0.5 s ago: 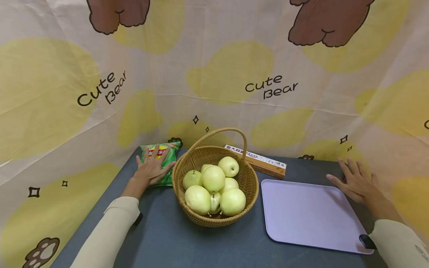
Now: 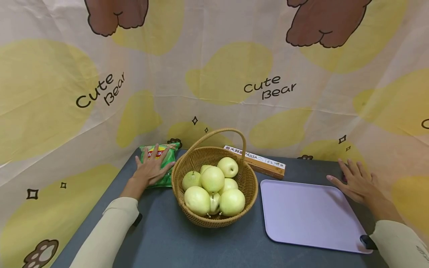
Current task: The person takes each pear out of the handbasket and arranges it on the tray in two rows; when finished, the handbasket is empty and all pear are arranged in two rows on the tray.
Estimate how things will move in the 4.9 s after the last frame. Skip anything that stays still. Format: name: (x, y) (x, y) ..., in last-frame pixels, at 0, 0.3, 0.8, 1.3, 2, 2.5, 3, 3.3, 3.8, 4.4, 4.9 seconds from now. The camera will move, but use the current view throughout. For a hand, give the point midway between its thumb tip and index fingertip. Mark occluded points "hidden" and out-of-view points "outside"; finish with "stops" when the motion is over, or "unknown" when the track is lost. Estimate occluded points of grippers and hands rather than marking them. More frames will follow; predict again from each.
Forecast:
left hand: (168, 155) (168, 154) (170, 151) (173, 162) (175, 164) stops
right hand: (334, 168) (334, 169) (315, 169) (281, 168) (241, 167) (223, 162) (212, 165) (209, 168) (208, 173) (208, 179) (208, 182)

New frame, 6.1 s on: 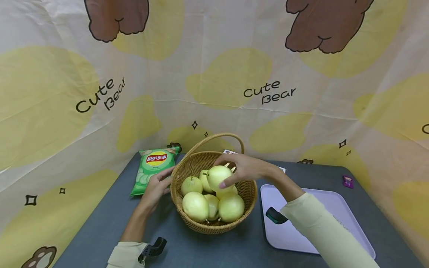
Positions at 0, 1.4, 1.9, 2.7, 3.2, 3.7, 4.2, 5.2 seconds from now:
pale green pear: (220, 179) (273, 172) (279, 180) (274, 190) stops
right hand: (214, 177) (270, 169) (277, 176) (271, 187) (268, 189) (270, 187) (273, 178) (247, 164)

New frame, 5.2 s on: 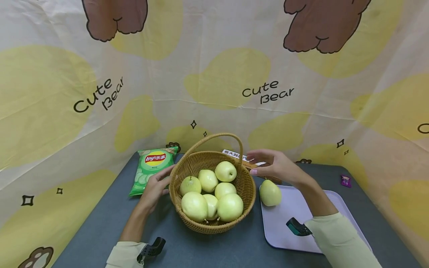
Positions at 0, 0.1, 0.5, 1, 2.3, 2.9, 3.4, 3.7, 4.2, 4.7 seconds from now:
pale green pear: (194, 205) (194, 205) (194, 205) (194, 205) (194, 205) (194, 205) (195, 207) (196, 206) (197, 194) (208, 187)
right hand: (246, 163) (242, 163) (223, 164) (205, 168) (189, 187) (188, 199) (191, 204) (188, 203) (191, 195) (204, 185)

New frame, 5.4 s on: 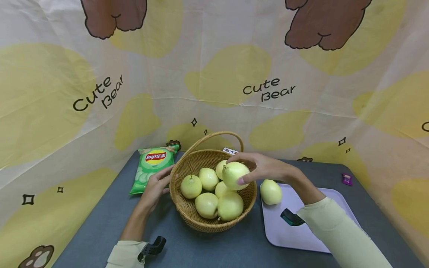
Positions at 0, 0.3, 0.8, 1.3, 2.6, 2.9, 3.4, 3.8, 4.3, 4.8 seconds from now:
pale green pear: (236, 176) (249, 174) (268, 177) (284, 184) (293, 191) stops
right hand: (230, 173) (244, 171) (264, 172) (280, 178) (289, 185) (288, 186) (289, 186) (290, 185) (292, 185) (293, 172)

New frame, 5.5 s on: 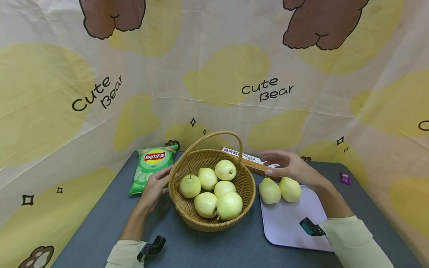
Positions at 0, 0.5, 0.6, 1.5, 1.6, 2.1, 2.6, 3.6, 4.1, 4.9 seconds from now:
right hand: (262, 164) (233, 160) (227, 160) (194, 162) (192, 163) (185, 169) (183, 173) (184, 184) (184, 185) (186, 179)

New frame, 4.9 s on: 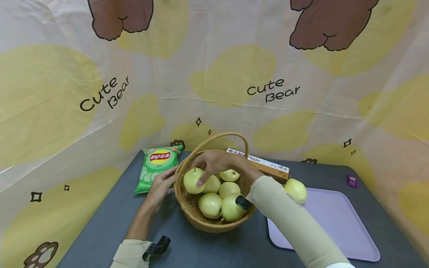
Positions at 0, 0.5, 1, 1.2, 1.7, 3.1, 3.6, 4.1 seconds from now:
pale green pear: (195, 181) (212, 173) (234, 170) (244, 171) (271, 174) (321, 189) (323, 192) (319, 194)
right hand: (191, 180) (207, 169) (230, 166) (240, 166) (266, 169) (316, 181) (317, 186) (313, 187)

